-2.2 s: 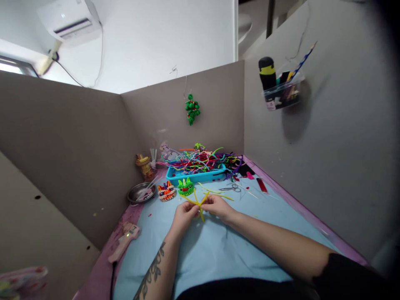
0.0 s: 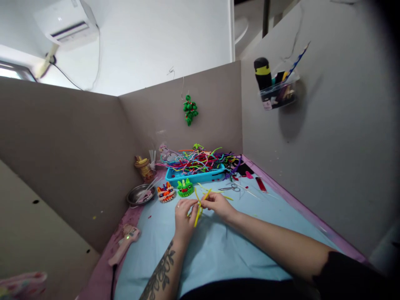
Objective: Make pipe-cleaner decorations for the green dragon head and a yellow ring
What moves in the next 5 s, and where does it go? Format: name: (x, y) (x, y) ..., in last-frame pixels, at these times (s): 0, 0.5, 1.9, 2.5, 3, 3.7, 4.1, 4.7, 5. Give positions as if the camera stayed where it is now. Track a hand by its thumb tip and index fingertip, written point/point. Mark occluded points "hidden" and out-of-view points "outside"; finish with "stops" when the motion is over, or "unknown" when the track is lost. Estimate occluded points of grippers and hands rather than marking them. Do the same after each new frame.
yellow pipe-cleaner bundle: (200, 205) (201, 207) (202, 214) (200, 213) (198, 217) (198, 208) stops
left hand: (197, 207)/(199, 204) (200, 207)/(202, 209) (204, 210)/(199, 213) (201, 209)/(198, 211) (198, 211)/(199, 205) (197, 205)/(192, 200) (199, 206)/(195, 205) (202, 208)/(200, 208) (202, 208)/(198, 208)
right hand: (201, 202)/(202, 204) (200, 204)/(207, 208) (205, 218)/(204, 215) (202, 213)/(200, 213) (201, 215)/(198, 215) (200, 209)/(201, 210) (200, 210)/(205, 208) (200, 210)/(203, 200) (199, 214)/(202, 202)

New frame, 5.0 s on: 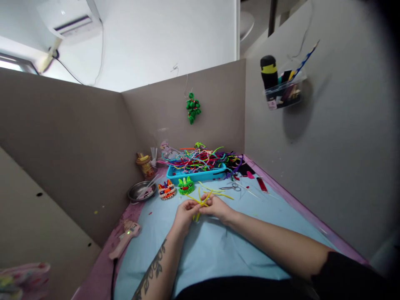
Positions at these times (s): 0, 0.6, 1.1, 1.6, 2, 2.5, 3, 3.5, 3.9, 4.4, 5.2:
left hand: (202, 205)/(198, 206) (202, 207)/(197, 206) (200, 202)/(202, 211) (199, 204)/(198, 209) (199, 204)/(197, 209) (198, 202)/(197, 208) (199, 203)/(197, 210) (203, 205)/(200, 211) (197, 202)/(195, 208) (194, 201)/(187, 201) (198, 203)/(189, 199)
right hand: (199, 211)/(203, 200) (202, 215)/(203, 206) (202, 205)/(205, 202) (201, 211)/(202, 208) (201, 210)/(201, 207) (201, 209)/(205, 207) (200, 209)/(203, 209) (202, 208)/(203, 202) (206, 205)/(210, 207) (209, 204)/(210, 208) (207, 195)/(209, 199)

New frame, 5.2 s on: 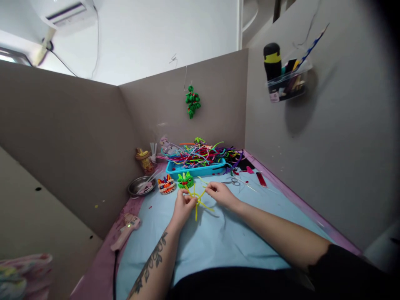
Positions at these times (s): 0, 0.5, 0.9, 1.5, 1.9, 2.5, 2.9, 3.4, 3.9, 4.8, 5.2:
yellow pipe-cleaner bundle: (198, 198) (200, 201) (200, 201) (200, 199) (202, 198) (205, 194) (205, 207) (204, 213) (205, 195) (206, 187) (202, 190)
left hand: (197, 197)/(188, 194) (199, 199)/(191, 196) (200, 200)/(191, 196) (201, 201)/(194, 195) (201, 202)/(198, 202) (199, 203)/(198, 203) (192, 197)/(196, 196) (198, 200)/(198, 202) (192, 193)/(195, 189) (200, 200)/(196, 193) (203, 201)/(202, 205)
right hand: (206, 190)/(208, 193) (206, 191)/(213, 197) (208, 188)/(215, 196) (201, 200)/(204, 202) (204, 201)/(204, 200) (207, 193)/(209, 195) (207, 208)/(208, 208) (206, 216)/(207, 216) (205, 196)/(206, 198) (207, 187)/(209, 189) (204, 188)/(204, 194)

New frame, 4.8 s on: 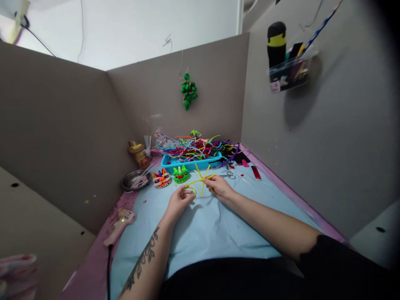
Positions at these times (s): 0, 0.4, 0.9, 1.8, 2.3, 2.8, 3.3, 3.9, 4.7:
yellow pipe-cleaner bundle: (201, 181) (197, 184) (193, 183) (197, 185) (197, 185) (198, 185) (200, 184) (202, 181) (188, 185)
left hand: (195, 194)/(191, 186) (198, 195)/(197, 198) (197, 193)/(195, 197) (201, 199)/(197, 201) (200, 198)/(198, 200) (176, 186)/(176, 187) (200, 195)/(199, 201) (183, 189)/(181, 189) (180, 184)/(179, 182)
right hand: (203, 181)/(204, 182) (200, 182)/(199, 187) (200, 181)/(198, 186) (200, 185)/(204, 190) (199, 184)/(202, 187) (203, 182)/(206, 185) (202, 182)/(205, 184) (207, 177)/(211, 180) (190, 187)/(194, 190)

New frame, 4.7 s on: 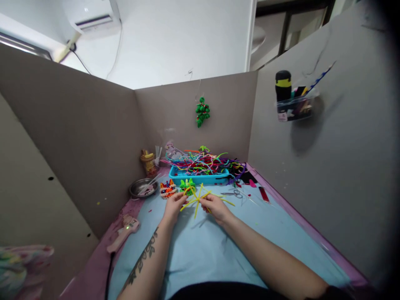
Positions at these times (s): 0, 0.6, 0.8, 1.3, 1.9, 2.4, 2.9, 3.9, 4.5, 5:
yellow pipe-cleaner bundle: (197, 198) (200, 200) (200, 203) (199, 213) (200, 208) (205, 199) (204, 203) (204, 208) (204, 209) (205, 211)
left hand: (189, 197)/(187, 195) (194, 199)/(194, 198) (193, 199)/(193, 200) (195, 201)/(194, 201) (193, 194)/(193, 192) (194, 189)/(193, 186) (197, 206)/(199, 206) (200, 199)/(200, 199) (201, 199)/(201, 201) (203, 200)/(203, 203)
right hand: (199, 201)/(202, 204) (201, 201)/(204, 205) (201, 203)/(203, 205) (202, 214)/(202, 215) (203, 209)/(203, 210) (210, 202)/(208, 203) (208, 203)/(209, 205) (207, 210)/(210, 210) (207, 209)/(210, 212) (208, 201)/(201, 198)

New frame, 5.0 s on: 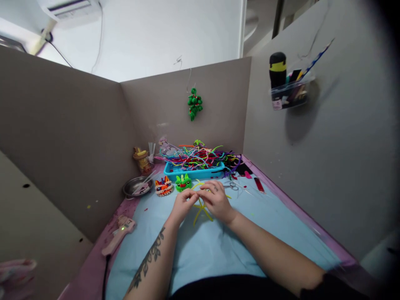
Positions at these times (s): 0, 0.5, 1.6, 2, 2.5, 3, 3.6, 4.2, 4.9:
yellow pipe-cleaner bundle: (201, 207) (203, 205) (197, 159) (197, 157) (201, 149) stops
left hand: (198, 195)/(198, 199) (200, 196)/(200, 200) (196, 158)/(196, 159) (198, 155)/(194, 153) (201, 152)/(199, 150) (203, 150)/(199, 146) (204, 152)/(203, 149) (203, 152)/(202, 150) (203, 153)/(199, 149)
right hand: (203, 197)/(196, 194) (204, 195)/(197, 193) (199, 155)/(196, 156) (200, 153)/(196, 154) (204, 154)/(203, 154) stops

